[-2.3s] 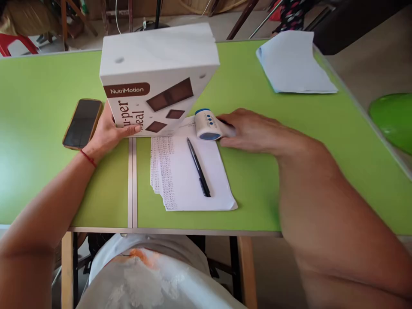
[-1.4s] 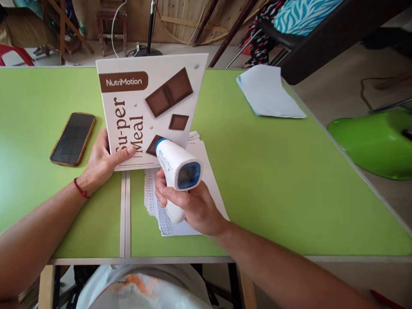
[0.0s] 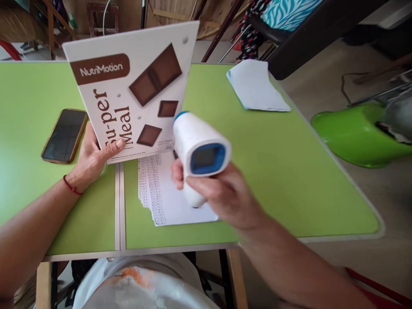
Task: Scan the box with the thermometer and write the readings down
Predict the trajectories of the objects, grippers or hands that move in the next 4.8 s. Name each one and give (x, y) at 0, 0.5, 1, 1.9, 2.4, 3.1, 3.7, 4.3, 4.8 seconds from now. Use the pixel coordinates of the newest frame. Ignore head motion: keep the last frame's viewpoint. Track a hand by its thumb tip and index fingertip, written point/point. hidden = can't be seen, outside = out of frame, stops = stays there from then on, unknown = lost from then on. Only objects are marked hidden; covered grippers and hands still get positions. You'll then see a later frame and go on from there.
white NutriMotion Super Meal box: (134, 94) (147, 101) (136, 97) (141, 93) stops
white and blue infrared thermometer: (200, 153) (192, 135) (196, 136) stops
black pen: (186, 177) (186, 177) (190, 178) (229, 168) (222, 170) (217, 175) stops
left hand: (128, 142)/(114, 118) (130, 142)/(114, 112) (128, 143)/(116, 117) (127, 152)/(118, 122) (129, 151)/(121, 126) (129, 150)/(116, 114) (129, 152)/(120, 126) (127, 147)/(114, 113) (128, 147)/(118, 121)
right hand: (176, 177)/(179, 172) (194, 146)/(189, 131) (183, 167)/(182, 160) (176, 166)/(177, 163) (175, 165)/(178, 168) (170, 167)/(175, 174) (172, 167)/(177, 173) stops

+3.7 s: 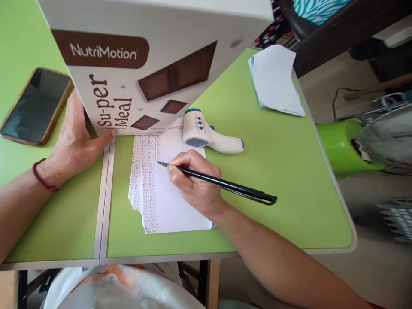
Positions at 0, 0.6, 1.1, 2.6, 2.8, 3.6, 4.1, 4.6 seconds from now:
white NutriMotion Super Meal box: (147, 62) (146, 61) (146, 60) hidden (140, 61) (146, 108) (152, 112) (149, 108)
white and blue infrared thermometer: (206, 134) (206, 134) (206, 134) (206, 134) (206, 134) (216, 167) (209, 152) (194, 144)
black pen: (218, 181) (222, 181) (221, 182) (199, 183) (191, 183) stops
left hand: (120, 142)/(111, 106) (117, 135)/(103, 86) (118, 135)/(108, 99) unknown
right hand: (169, 167)/(174, 175) (171, 165)/(176, 175) (172, 166)/(176, 176) (194, 161)/(175, 163) (207, 153)/(189, 145) (196, 204)/(185, 189) (191, 197)/(169, 171) (169, 193)/(157, 180)

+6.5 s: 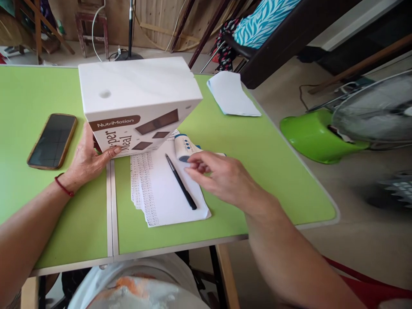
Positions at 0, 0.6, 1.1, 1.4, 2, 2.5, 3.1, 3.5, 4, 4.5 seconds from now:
white NutriMotion Super Meal box: (137, 116) (132, 114) (131, 110) (132, 107) (133, 107) (136, 106) stops
black pen: (181, 182) (194, 177) (204, 165) (205, 171) (201, 175) (199, 177) (200, 177) (201, 178) stops
left hand: (126, 150)/(114, 132) (124, 150)/(112, 133) (125, 148)/(113, 142) (127, 149)/(115, 145) (122, 150)/(116, 144) (122, 150)/(116, 142) stops
right hand: (185, 168)/(183, 163) (178, 170)/(175, 159) (163, 170)/(167, 169) (164, 170)/(167, 173) (162, 171)/(165, 177) (160, 172)/(164, 178) (161, 172)/(165, 177) stops

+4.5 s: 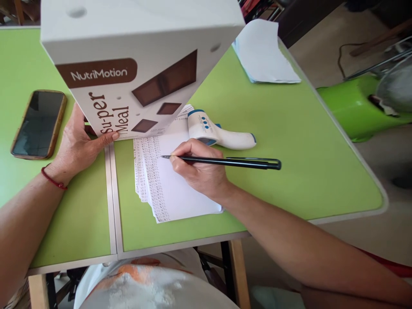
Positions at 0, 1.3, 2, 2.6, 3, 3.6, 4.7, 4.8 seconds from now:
white NutriMotion Super Meal box: (137, 72) (130, 82) (145, 113) (147, 113) (146, 113) (127, 78) (137, 86) (137, 88)
white and blue infrared thermometer: (212, 132) (199, 129) (222, 152) (191, 140) (190, 141) (231, 135) (222, 145) (222, 145)
black pen: (222, 160) (187, 178) stops
left hand: (122, 134)/(111, 121) (122, 129)/(100, 105) (128, 148)/(112, 125) (129, 149)/(113, 131) (129, 150)/(115, 130) (124, 139)/(106, 105) (133, 143)/(110, 101) (132, 143)/(105, 95)
right hand: (171, 157)/(176, 164) (212, 142)/(203, 124) (187, 179)/(170, 169) (162, 167)/(155, 172) (164, 168)/(153, 170) (214, 156)/(221, 136) (212, 181)/(214, 151) (199, 166)/(190, 155)

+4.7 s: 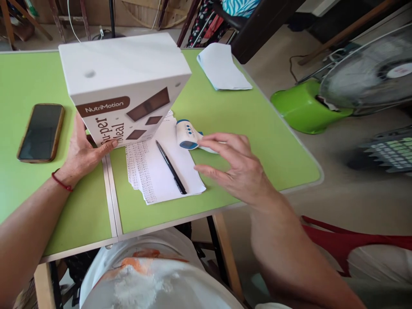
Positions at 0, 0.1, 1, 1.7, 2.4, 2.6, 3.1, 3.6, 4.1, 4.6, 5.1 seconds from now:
black pen: (171, 167) (171, 167) (209, 150) (190, 157) (189, 157) (189, 158) (190, 157) (190, 158) (190, 156) (192, 156) (174, 174)
left hand: (126, 141)/(105, 111) (124, 142)/(101, 106) (123, 145)/(106, 117) (124, 148)/(105, 119) (123, 146)/(107, 122) (123, 146)/(107, 123) (124, 146)/(107, 122) (124, 147)/(108, 123) (123, 146)/(108, 123) (122, 146)/(106, 121) (123, 146)/(105, 119)
right hand: (191, 169)/(191, 145) (180, 158)/(173, 151) (193, 134)/(171, 129) (158, 156)/(160, 159) (157, 157)/(159, 158) (157, 157)/(159, 158) (158, 157)/(160, 159) (158, 157)/(161, 160) (160, 155)/(161, 159) (161, 155)/(162, 159) (170, 160)/(155, 160)

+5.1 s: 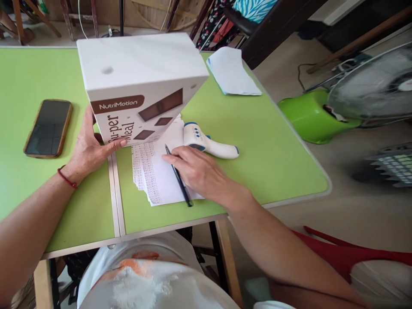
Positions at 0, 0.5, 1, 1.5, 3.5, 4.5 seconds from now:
white NutriMotion Super Meal box: (141, 98) (139, 103) (142, 119) (143, 118) (128, 93) (132, 92)
white and blue infrared thermometer: (203, 142) (197, 141) (199, 138) (173, 137) (202, 139) (202, 139)
black pen: (178, 176) (180, 181) hidden hidden (183, 177) (200, 160)
left hand: (131, 145)/(114, 117) (124, 136)/(111, 120) (124, 149)/(113, 127) (126, 149)/(119, 128) (122, 141)/(104, 112) (116, 145)/(107, 116)
right hand: (177, 162)/(161, 161) (206, 155)/(201, 139) (185, 174)/(162, 150) (155, 163)/(151, 161) (179, 163)/(170, 156) (168, 158)/(171, 162)

